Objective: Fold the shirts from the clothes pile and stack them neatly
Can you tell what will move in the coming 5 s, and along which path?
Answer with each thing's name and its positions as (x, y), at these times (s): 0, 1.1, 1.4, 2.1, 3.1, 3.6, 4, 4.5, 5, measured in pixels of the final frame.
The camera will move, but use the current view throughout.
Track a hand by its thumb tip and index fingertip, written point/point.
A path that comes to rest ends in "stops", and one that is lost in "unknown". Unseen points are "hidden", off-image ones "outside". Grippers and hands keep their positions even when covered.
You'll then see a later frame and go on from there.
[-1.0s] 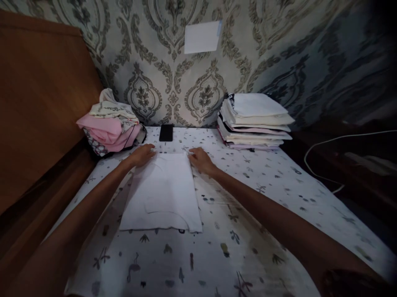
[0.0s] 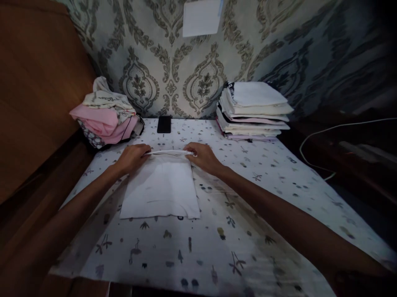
plain white shirt: (163, 181) (162, 187) (162, 185) (161, 187) (163, 202) (164, 206) (159, 202) (172, 209) (174, 208)
left hand: (148, 155)/(149, 155) (153, 159)/(156, 156) (148, 162)/(150, 158) (144, 165)/(146, 158) (125, 204)/(128, 204) (132, 203)/(135, 198) (159, 197)/(160, 180) (191, 186)/(198, 190) (192, 184)/(194, 189)
right hand: (188, 156)/(184, 152) (175, 165)/(170, 157) (184, 164)/(181, 159) (183, 169)/(182, 154) (201, 207)/(202, 215) (197, 199)/(184, 197) (157, 201)/(156, 183) (198, 199)/(198, 203) (195, 197)/(196, 195)

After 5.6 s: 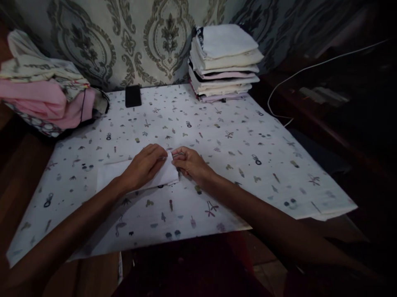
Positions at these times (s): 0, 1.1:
left hand: (164, 159)/(168, 160) (168, 187)/(178, 180)

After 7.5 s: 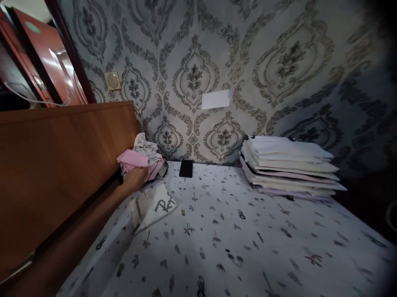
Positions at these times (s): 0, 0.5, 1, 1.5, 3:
cream shirt with dark lettering: (153, 207) (155, 204) (172, 228) (189, 244) (187, 254)
left hand: (146, 173)/(146, 176) (153, 197)/(153, 193) (188, 227)/(184, 227) (173, 248)/(173, 248) (164, 206)/(159, 206)

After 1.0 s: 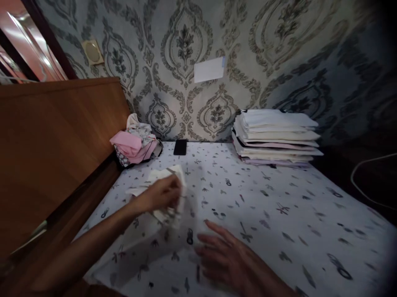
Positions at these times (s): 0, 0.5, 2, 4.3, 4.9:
cream shirt with dark lettering: (165, 194) (181, 207) (179, 215) (200, 215) (199, 221)
left hand: (179, 192)/(176, 193) (168, 211)/(168, 211) (159, 178)/(155, 179) (153, 266)/(155, 257) (173, 164)/(170, 165)
right hand: (227, 243)/(202, 232) (196, 238)/(194, 220) (218, 235)/(219, 247) (270, 296)/(264, 295) (231, 176)/(232, 175)

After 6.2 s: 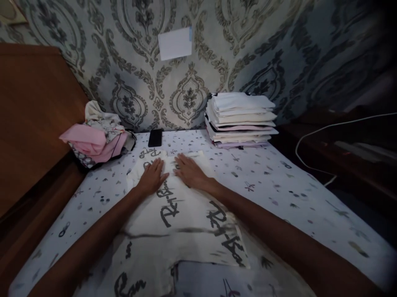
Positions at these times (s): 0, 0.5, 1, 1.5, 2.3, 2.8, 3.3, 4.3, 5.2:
cream shirt with dark lettering: (176, 208) (176, 208) (176, 208) (176, 208) (177, 208) (174, 210) (173, 220) (174, 219) (170, 219)
left hand: (165, 175)/(162, 163) (144, 175)/(137, 165) (136, 210)/(139, 194) (146, 259)/(153, 225) (147, 152)/(143, 153) (136, 158)/(128, 155) (136, 206)/(140, 198) (139, 184)/(139, 172) (201, 192)/(204, 190)
right hand: (177, 170)/(178, 160) (182, 168)/(185, 157) (213, 213)/(209, 195) (207, 257)/(196, 242) (197, 155)/(196, 153) (204, 162)/(201, 161) (211, 188)/(207, 191) (204, 183)/(200, 182) (220, 174)/(220, 177)

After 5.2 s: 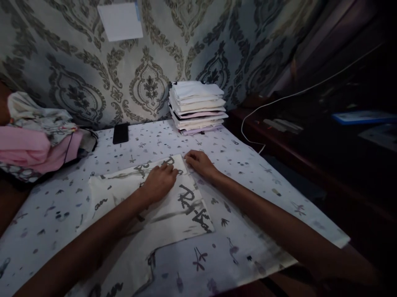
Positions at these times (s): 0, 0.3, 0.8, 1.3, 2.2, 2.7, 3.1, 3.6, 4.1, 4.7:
cream shirt with dark lettering: (143, 211) (149, 208) (148, 207) (147, 209) (147, 209) (147, 209) (146, 210) (145, 210) (145, 190) (144, 190)
left hand: (171, 178)/(174, 176) (172, 162)/(174, 163) (118, 179)/(111, 167) (115, 186)/(115, 172) (115, 188)/(106, 173) (107, 254)/(116, 229) (93, 291)/(106, 288) outside (94, 183)/(95, 189) (101, 203)/(96, 200)
right hand: (186, 158)/(186, 161) (182, 150)/(182, 153) (175, 159)/(174, 152) (178, 160)/(175, 152) (157, 175)/(157, 159) (187, 203)/(183, 192) (206, 228)/(197, 232) (205, 228)/(196, 230) (183, 178)/(188, 186) (184, 184)/(191, 191)

